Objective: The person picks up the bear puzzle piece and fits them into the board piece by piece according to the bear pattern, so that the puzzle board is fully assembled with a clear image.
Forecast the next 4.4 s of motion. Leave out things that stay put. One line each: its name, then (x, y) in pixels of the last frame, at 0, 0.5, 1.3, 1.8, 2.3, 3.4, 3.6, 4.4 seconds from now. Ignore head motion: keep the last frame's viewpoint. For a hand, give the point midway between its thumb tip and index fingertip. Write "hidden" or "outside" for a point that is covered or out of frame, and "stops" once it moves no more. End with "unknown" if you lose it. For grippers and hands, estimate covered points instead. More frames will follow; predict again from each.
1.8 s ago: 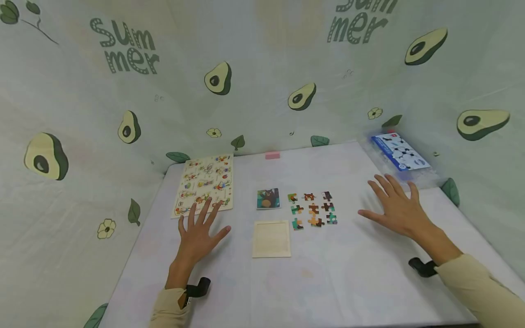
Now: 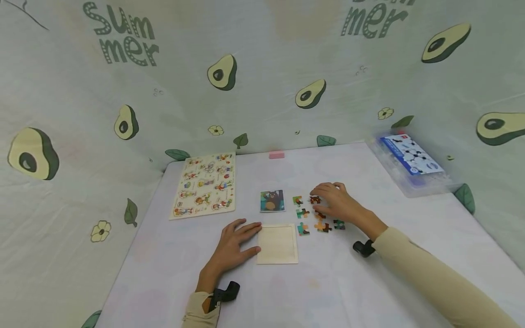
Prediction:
green and brown corner puzzle piece: (298, 200) (298, 200) (297, 198) (297, 198) (293, 206) (279, 228) (277, 230) (271, 232)
right hand: (315, 203) (303, 201) (300, 201) (300, 202) (297, 211) (283, 233) (281, 234) (274, 237)

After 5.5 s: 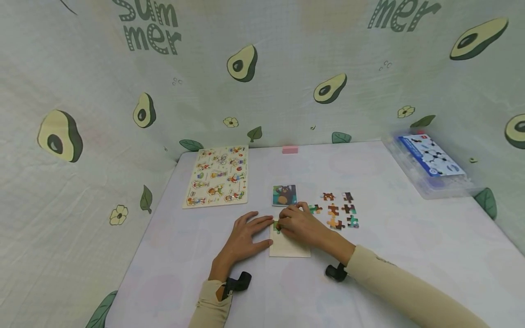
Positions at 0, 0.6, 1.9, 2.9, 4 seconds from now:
right hand: (281, 232) (292, 220) (329, 200) (333, 198) (327, 204)

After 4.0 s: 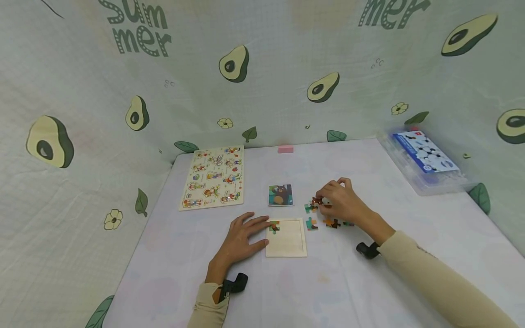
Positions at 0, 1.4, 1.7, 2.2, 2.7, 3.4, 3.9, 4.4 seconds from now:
brown bear face puzzle piece: (317, 201) (296, 220) (293, 221) (289, 223) (286, 224) stops
right hand: (322, 203) (299, 223) (296, 225) (292, 227) (289, 227) stops

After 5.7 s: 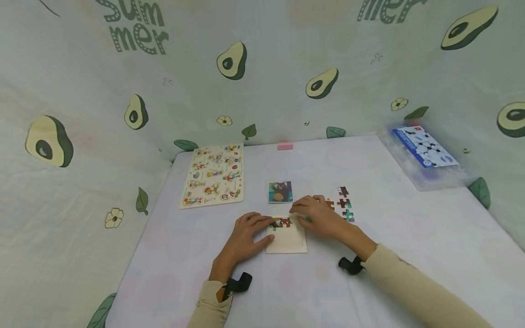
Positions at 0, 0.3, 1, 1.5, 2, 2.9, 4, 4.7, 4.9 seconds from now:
dark purple corner puzzle piece: (343, 190) (343, 190) (343, 190) (345, 190) (345, 191) (343, 190) (321, 207) (311, 214) (306, 216)
right hand: (296, 219) (317, 207) (340, 195) (347, 191) (348, 192) (347, 191) (323, 209) (313, 217) (310, 218)

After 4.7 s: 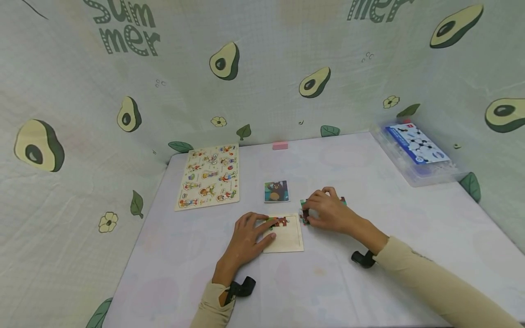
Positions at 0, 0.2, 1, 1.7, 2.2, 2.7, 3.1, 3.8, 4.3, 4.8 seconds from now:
dark purple corner puzzle piece: (306, 213) (302, 215) (294, 219) stops
left hand: (277, 230) (277, 230) (276, 229) (276, 229) (278, 228) (289, 228) (289, 228) (273, 229) stops
right hand: (309, 216) (305, 217) (297, 221) (295, 224) (294, 224) (313, 205) (318, 202) (308, 203) (310, 201) (303, 210)

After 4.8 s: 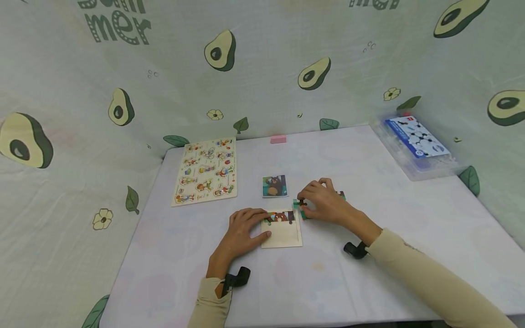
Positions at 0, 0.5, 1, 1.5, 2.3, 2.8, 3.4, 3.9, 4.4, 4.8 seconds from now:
teal and green edge puzzle piece: (299, 203) (293, 210) (287, 217) (281, 222) (272, 224) stops
right hand: (302, 206) (297, 213) (290, 220) (283, 224) (274, 228) (271, 232) (274, 232) (275, 233) (295, 209) (318, 198)

